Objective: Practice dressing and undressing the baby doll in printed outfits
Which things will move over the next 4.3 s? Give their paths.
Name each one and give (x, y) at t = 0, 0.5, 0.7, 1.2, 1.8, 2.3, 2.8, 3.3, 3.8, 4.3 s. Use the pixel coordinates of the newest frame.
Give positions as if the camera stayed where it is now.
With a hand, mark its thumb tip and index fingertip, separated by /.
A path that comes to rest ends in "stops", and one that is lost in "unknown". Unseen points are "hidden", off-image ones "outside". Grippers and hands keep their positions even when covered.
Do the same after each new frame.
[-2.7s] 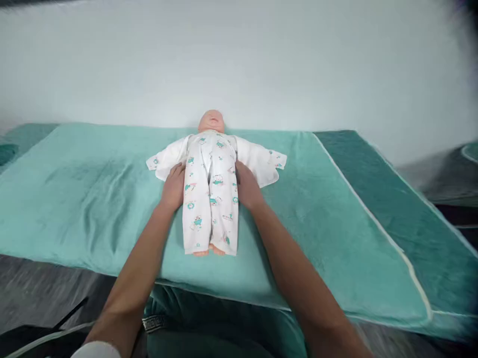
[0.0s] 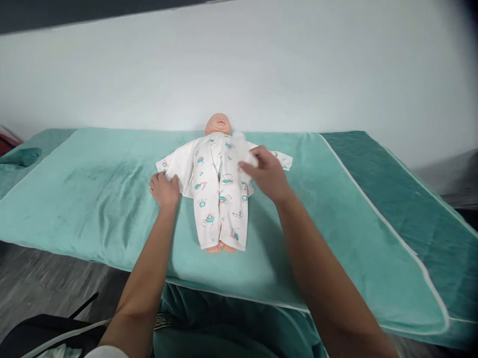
left hand: (175, 177)/(166, 173) (173, 176)/(172, 179) (179, 171)/(179, 174) (211, 180)/(210, 188) (186, 170)/(194, 182) (190, 173)/(196, 176) (187, 169)/(193, 173) (195, 170)/(195, 178) stops
right hand: (245, 166)/(251, 166) (220, 148)/(220, 141) (213, 157)/(215, 143) (224, 147)/(221, 141) (232, 162)/(239, 162) (233, 191)/(240, 193) (222, 181)/(234, 190) (228, 151)/(226, 152) (223, 152)/(221, 143) (220, 155)/(226, 153)

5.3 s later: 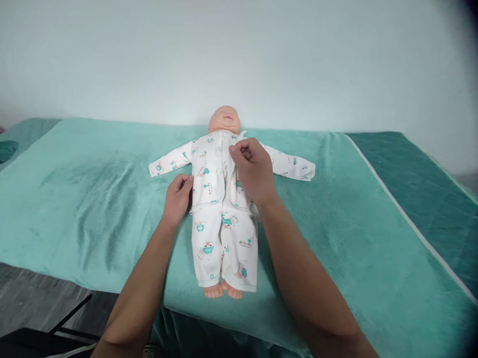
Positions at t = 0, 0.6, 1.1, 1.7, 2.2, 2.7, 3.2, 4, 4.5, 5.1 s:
left hand: (193, 177)/(193, 187) (193, 177)/(193, 188) (193, 178)/(192, 187) (219, 132)/(222, 136) (220, 133)/(221, 135) (224, 130)/(226, 132) (224, 133)/(224, 133) (223, 139)/(222, 127) (219, 137)/(227, 132) (212, 151)/(220, 147)
right hand: (232, 149)/(235, 156) (237, 154)/(231, 147) (229, 153)/(225, 140) (230, 146)/(229, 138) (231, 138)/(235, 140) (228, 131)/(228, 133) (224, 137)/(227, 134) (222, 145)/(223, 130) (220, 148)/(222, 126) (228, 159)/(230, 163)

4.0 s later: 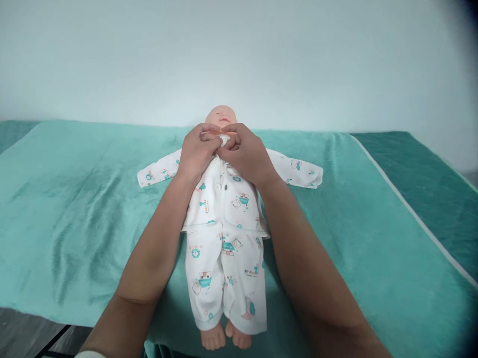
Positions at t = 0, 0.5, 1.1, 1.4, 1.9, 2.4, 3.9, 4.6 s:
left hand: (220, 144)/(218, 131) (215, 142)/(225, 136) (208, 159)/(217, 155) (218, 166)/(219, 165) (224, 160)/(224, 160) (228, 165)/(222, 160) (220, 171)/(210, 167) (219, 194)/(218, 196)
right hand: (219, 152)/(220, 134) (217, 155)/(219, 130) (227, 169)/(229, 173) (228, 168)/(229, 168) (226, 166)/(227, 161) (222, 177)/(224, 167) (216, 183)/(215, 161) (225, 189)/(240, 202)

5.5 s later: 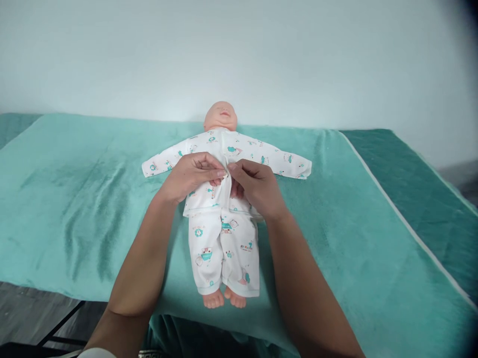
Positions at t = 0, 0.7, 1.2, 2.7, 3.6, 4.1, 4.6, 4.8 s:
left hand: (229, 173)/(222, 173) (230, 176)/(217, 173) (229, 175)/(219, 177) (218, 182)/(221, 169) (220, 157)/(229, 144) (226, 154)/(233, 141) (222, 146)/(226, 133) (222, 147)/(226, 134)
right hand: (226, 164)/(231, 184) (219, 185)/(225, 176) (224, 179)/(225, 175) (222, 182)/(228, 175) (233, 161)/(234, 148) (227, 164)/(227, 144) (221, 149)/(218, 138) (223, 144)/(219, 137)

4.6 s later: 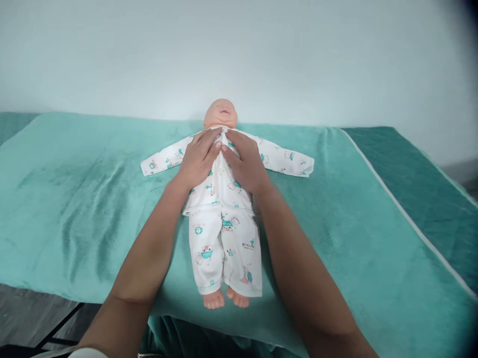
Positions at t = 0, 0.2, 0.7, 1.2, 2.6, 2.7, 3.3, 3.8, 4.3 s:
left hand: (222, 144)/(226, 131) (223, 144)/(227, 131) (193, 150)/(197, 140) (152, 169)/(149, 154) (177, 215)/(178, 200) (184, 222)/(183, 210) (181, 220)/(185, 221) (210, 303)/(208, 264) (208, 289)/(212, 286)
right hand: (221, 147)/(219, 136) (223, 141)/(219, 135) (244, 142)/(240, 136) (294, 170)/(298, 159) (254, 228)/(250, 201) (254, 225)/(252, 204) (264, 217)/(265, 219) (270, 223)/(267, 217) (229, 304)/(244, 296)

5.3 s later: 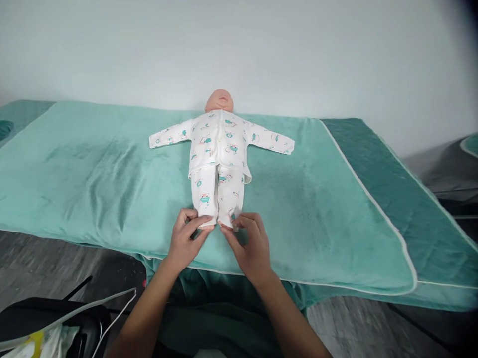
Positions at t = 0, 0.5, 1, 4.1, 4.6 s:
crumpled white printed baby garment: (45, 343) (45, 343) (45, 343) (271, 115) (283, 139)
left hand: (210, 227)/(213, 218) (201, 224)/(207, 232) (192, 213)/(191, 216) (231, 149)/(215, 132) (243, 168)/(234, 142)
right hand: (226, 227)/(232, 225) (239, 224)/(237, 229) (245, 216)/(248, 222) (267, 156)/(248, 134) (239, 171)/(244, 150)

